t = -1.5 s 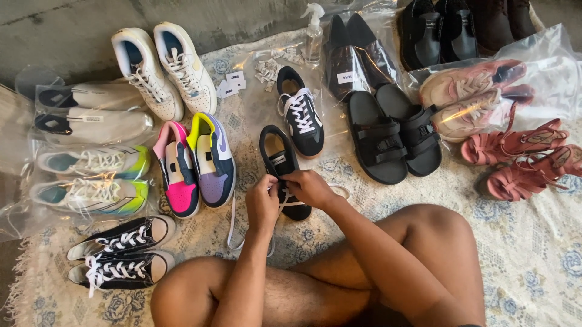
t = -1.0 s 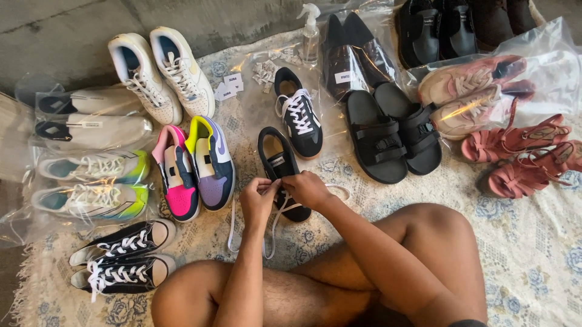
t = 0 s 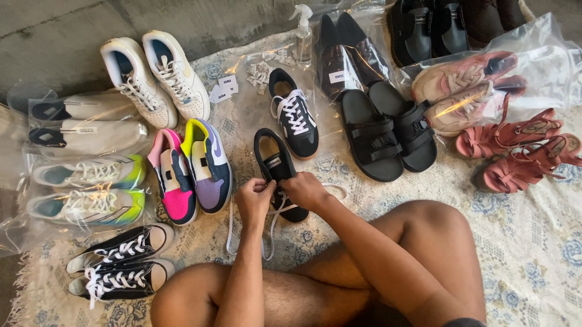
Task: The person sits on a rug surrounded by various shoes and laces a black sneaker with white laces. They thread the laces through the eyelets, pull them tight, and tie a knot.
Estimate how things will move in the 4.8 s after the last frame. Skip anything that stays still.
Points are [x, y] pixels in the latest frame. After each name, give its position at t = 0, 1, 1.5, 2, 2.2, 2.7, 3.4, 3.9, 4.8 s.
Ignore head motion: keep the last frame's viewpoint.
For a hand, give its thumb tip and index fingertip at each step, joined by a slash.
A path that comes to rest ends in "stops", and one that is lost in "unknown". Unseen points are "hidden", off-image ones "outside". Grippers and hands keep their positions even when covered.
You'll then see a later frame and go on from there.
white shoelace: [280, 203] [276, 190] [268, 186] [269, 189] [276, 190] stops
left hand: [271, 184]/[265, 184] [238, 177]/[237, 176] [188, 179]/[183, 173] [210, 175]/[204, 172] [254, 172]/[246, 169] [275, 175]/[262, 175] [275, 175]/[255, 172] [274, 197]/[268, 184] [254, 176]/[247, 168]
right hand: [285, 187]/[280, 184] [331, 170]/[324, 169] [330, 175]/[326, 172] [320, 179]/[315, 163] [297, 180]/[293, 175] [293, 181]/[294, 181] [361, 156]/[355, 156] [311, 174]/[308, 164] [290, 182]/[291, 182]

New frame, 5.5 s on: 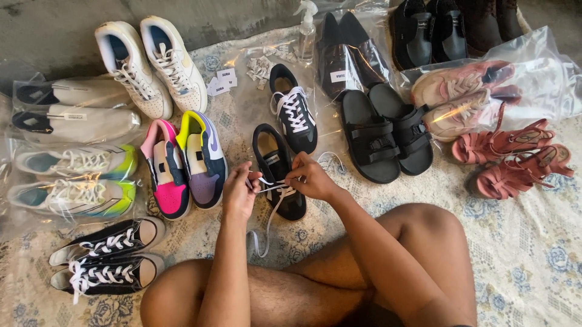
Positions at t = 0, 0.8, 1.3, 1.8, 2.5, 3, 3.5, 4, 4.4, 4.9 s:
left hand: [244, 166]/[246, 163] [258, 172]/[263, 185] [252, 166]/[258, 173] [257, 169]/[260, 175] [264, 169]/[266, 176] [265, 173]/[264, 179] [266, 171]/[261, 178] [274, 175]/[264, 176] [273, 173]/[260, 174] [271, 173]/[258, 172]
right hand: [288, 183]/[286, 181] [302, 173]/[297, 173] [308, 164]/[305, 169] [297, 172]/[302, 164] [281, 177]/[286, 180] [290, 176]/[289, 177] [308, 158]/[296, 151] [313, 148]/[311, 155] [284, 176]/[284, 174] [280, 173]/[288, 177]

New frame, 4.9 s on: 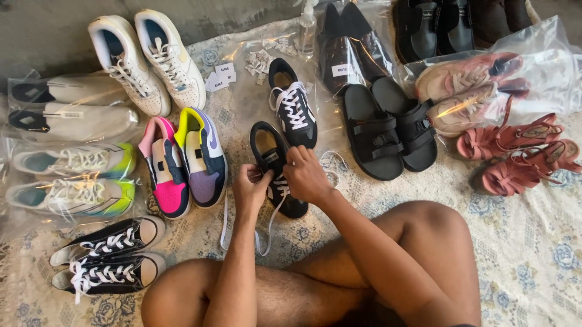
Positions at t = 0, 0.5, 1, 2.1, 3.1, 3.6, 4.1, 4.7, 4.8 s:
white shoelace: [281, 187] [285, 186] [284, 185] [275, 189] [277, 184] [278, 185] [277, 187] [263, 190] [260, 191]
left hand: [271, 170]/[258, 170] [273, 174]/[261, 169] [269, 172]/[261, 169] [290, 199]/[293, 185] [251, 185]/[244, 203] [267, 191]/[262, 213] [258, 201]/[252, 211] [250, 185]/[244, 200] [244, 180]/[248, 206]
right hand: [281, 170]/[289, 175] [292, 178]/[299, 175] [301, 175]/[305, 175] [279, 169]/[285, 189] [338, 133]/[345, 154] [310, 142]/[305, 152] [320, 140]/[314, 149] [243, 217]/[243, 217] [246, 219]/[244, 219]

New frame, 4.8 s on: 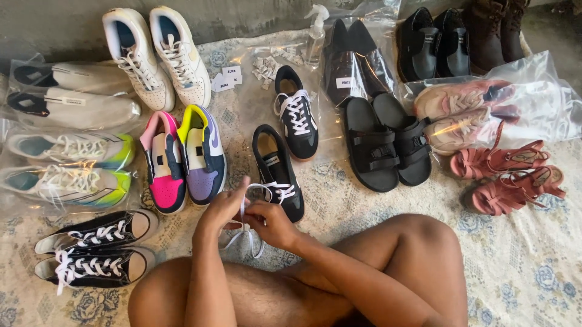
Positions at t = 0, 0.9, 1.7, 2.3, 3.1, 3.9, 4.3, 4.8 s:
white shoelace: [260, 191] [277, 196] [280, 188] [283, 185] [291, 184] stops
left hand: [245, 179]/[247, 206] [268, 198]/[266, 200] [278, 203]/[282, 213] [265, 176]/[275, 165] [274, 187]/[266, 183] [278, 217]/[261, 219] [275, 221]/[265, 214] [267, 207]/[260, 194]
right hand: [245, 217]/[243, 218] [269, 227]/[276, 226] [297, 202]/[298, 183] [309, 171]/[306, 169] [354, 153]/[352, 151] [344, 154]/[343, 153] [348, 146]/[349, 139] [350, 142]/[353, 137]

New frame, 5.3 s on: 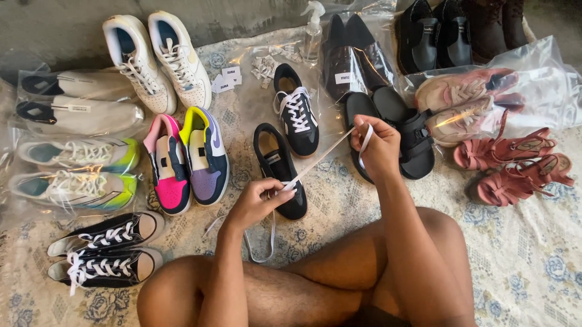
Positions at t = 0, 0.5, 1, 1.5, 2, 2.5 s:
white shoelace: [295, 182] [296, 191] [293, 203] [283, 199] [286, 201] [280, 206]
left hand: [295, 194]/[290, 199] [285, 213]/[281, 221] [278, 238]/[269, 244] [265, 226]/[259, 212] [296, 180]/[298, 178] [287, 184]/[288, 192]
right hand: [359, 118]/[357, 118] [361, 121]/[354, 125] [360, 125]/[352, 127] [353, 121]/[344, 124] [288, 166]/[278, 168] [292, 183]/[282, 168]

